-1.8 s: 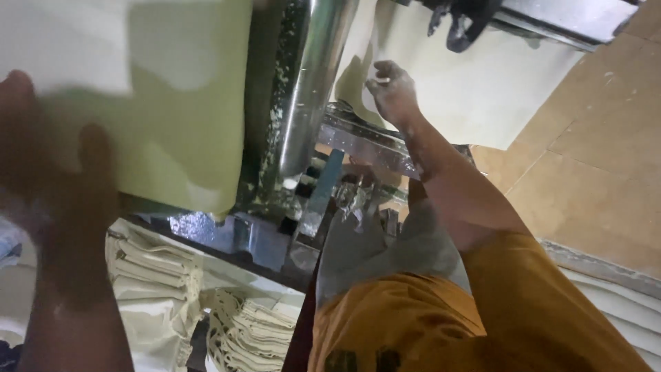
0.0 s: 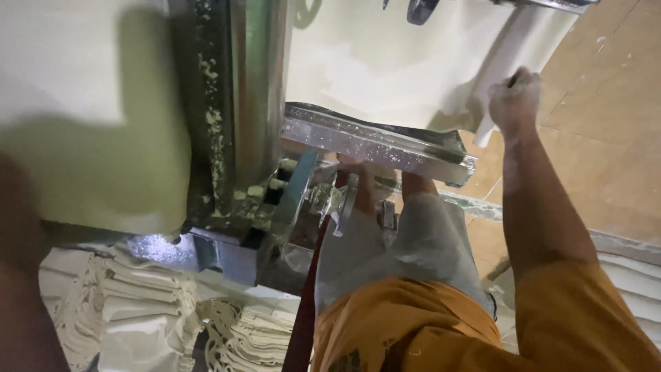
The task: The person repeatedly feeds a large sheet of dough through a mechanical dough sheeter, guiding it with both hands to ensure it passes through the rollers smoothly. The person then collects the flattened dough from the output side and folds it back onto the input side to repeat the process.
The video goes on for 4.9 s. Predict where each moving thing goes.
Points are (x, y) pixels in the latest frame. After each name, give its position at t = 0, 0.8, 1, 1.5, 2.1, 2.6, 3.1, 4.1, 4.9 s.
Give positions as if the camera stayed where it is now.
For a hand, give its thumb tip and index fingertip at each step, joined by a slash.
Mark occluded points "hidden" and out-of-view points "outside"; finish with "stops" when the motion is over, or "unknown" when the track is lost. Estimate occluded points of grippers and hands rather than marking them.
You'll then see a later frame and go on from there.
long pale dough sheet: (93, 109) (83, 115) (90, 117) (86, 111) outside outside outside outside hidden
right hand: (500, 90)/(507, 92) (523, 111)/(520, 108) (533, 84)/(549, 89) (534, 84)/(546, 86) (478, 108)/(509, 98) outside unknown

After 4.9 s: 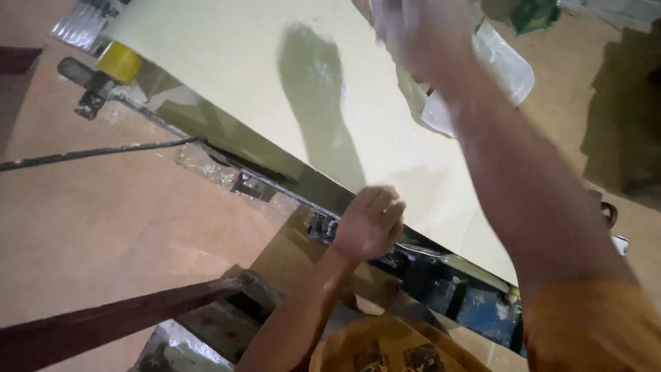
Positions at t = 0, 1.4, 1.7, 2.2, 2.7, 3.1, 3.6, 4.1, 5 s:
long pale dough sheet: (341, 103) (331, 122) (316, 115) (287, 93) (369, 155) (406, 169) (398, 171) (447, 197) (522, 209)
left hand: (400, 213)/(401, 209) (324, 249)/(318, 232) (344, 196)/(338, 178) (333, 213)/(329, 197) (472, 262)/(478, 243) (492, 251)/(479, 230) (482, 256)/(472, 235) (483, 260)/(487, 230) (528, 243)/(514, 217)
right hand: (390, 2)/(396, 3) (426, 214)/(446, 180) (351, 188)/(370, 149) (278, 103)/(307, 58) (475, 245)/(498, 208) (501, 249)/(527, 222) (500, 228)/(533, 195) (507, 250)/(523, 221) (550, 282)/(548, 276)

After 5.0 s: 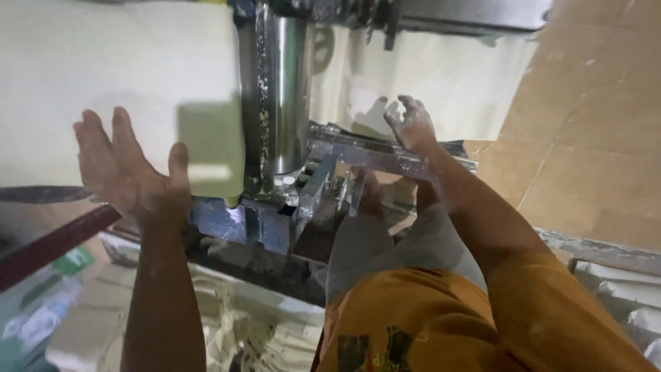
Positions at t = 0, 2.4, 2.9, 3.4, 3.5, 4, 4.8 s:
long pale dough sheet: (134, 88) (193, 85) (190, 89) (193, 95) (191, 97) (180, 86) outside
left hand: (173, 139)/(115, 114) (175, 140)/(135, 122) (186, 132)/(141, 106) (193, 131)/(140, 102) (196, 125)/(146, 102) (180, 120)/(144, 110) (169, 142)/(116, 105)
right hand: (384, 112)/(398, 97) (503, 86)/(529, 72) (388, 86)/(401, 77) (442, 121)/(437, 110) (477, 103)/(472, 99) (517, 95)/(532, 87) (413, 44)/(450, 15)

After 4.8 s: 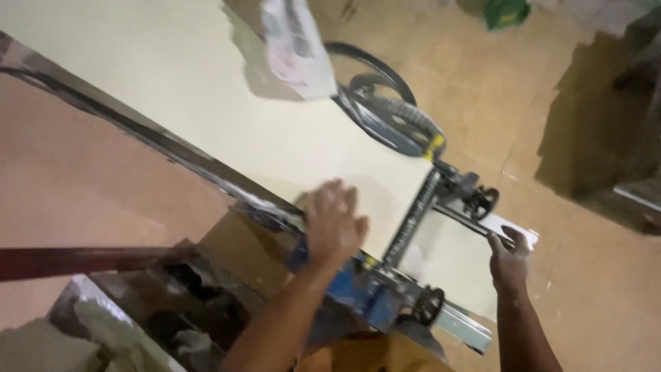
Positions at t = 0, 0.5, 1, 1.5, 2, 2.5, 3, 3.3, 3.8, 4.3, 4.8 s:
long pale dough sheet: (248, 119) (173, 54) (208, 78) (208, 75) (206, 74) (230, 67) (141, 40) (166, 54) (214, 84) (164, 53) (224, 101)
left hand: (365, 218)/(354, 188) (236, 142)/(230, 128) (259, 155)/(251, 131) (249, 150)/(241, 130) (244, 156)/(243, 135) (138, 163)/(137, 147) (136, 199)/(130, 174) (151, 201)/(150, 181) (172, 194)/(164, 172) (136, 202)/(132, 179) (184, 181)/(183, 161)
right hand: (491, 230)/(507, 225) (294, 63)/(289, 35) (356, 66)/(361, 64) (348, 60)/(354, 68) outside (303, 178)/(349, 151) outside (170, 71)/(193, 27) (272, 176)/(304, 139) outside (316, 181)/(343, 149)

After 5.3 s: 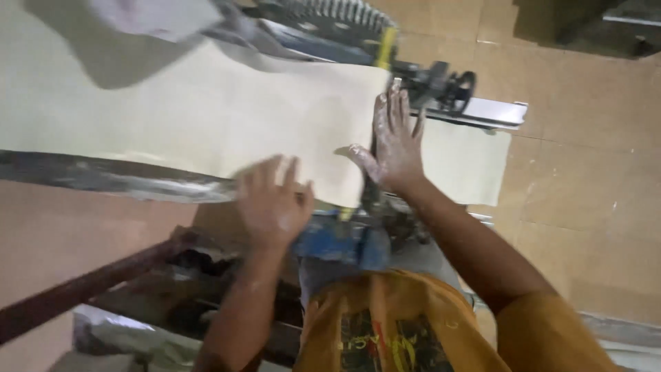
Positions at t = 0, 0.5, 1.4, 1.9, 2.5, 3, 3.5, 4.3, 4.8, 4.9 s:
long pale dough sheet: (196, 119) (257, 136) (242, 189) (243, 180) (275, 152) (264, 152) (185, 121) (4, 60) stops
left hand: (307, 186)/(296, 160) (334, 150)/(321, 133) (310, 166)/(286, 150) (300, 181)/(280, 157) (314, 166)/(302, 144) (309, 161)/(294, 143) (300, 161)/(275, 141) (266, 231)/(265, 201) (149, 258)/(147, 236) (117, 268)/(101, 249)
right hand: (354, 153)/(382, 103) (426, 161)/(427, 155) (368, 152)/(368, 148) (369, 159)/(381, 159) (481, 177)/(494, 178) (485, 175)/(499, 166) (473, 187)/(492, 176) outside outside outside

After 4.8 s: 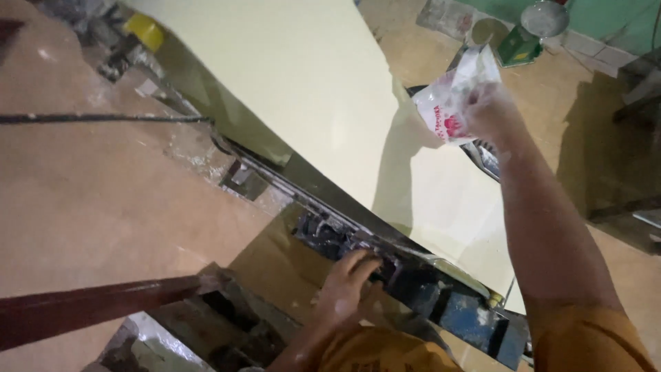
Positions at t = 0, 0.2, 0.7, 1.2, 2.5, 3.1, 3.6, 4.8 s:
long pale dough sheet: (336, 114) (336, 114) (336, 114) (336, 114) (317, 100) (317, 120) (337, 111) (348, 124)
left hand: (382, 280)/(384, 262) (377, 279)/(378, 259) (348, 270)/(352, 249) (338, 258)/(334, 239) (301, 261)/(294, 243) (321, 261)/(318, 242) (293, 270)/(290, 251) (314, 268)/(309, 247)
right hand: (471, 104)/(472, 120) (473, 109)/(468, 117) (463, 122)/(473, 128) (410, 18)/outside (253, 96)/(273, 46) (388, 201)/(410, 165) (230, 63)/(261, 16) (293, 88)/(324, 52)

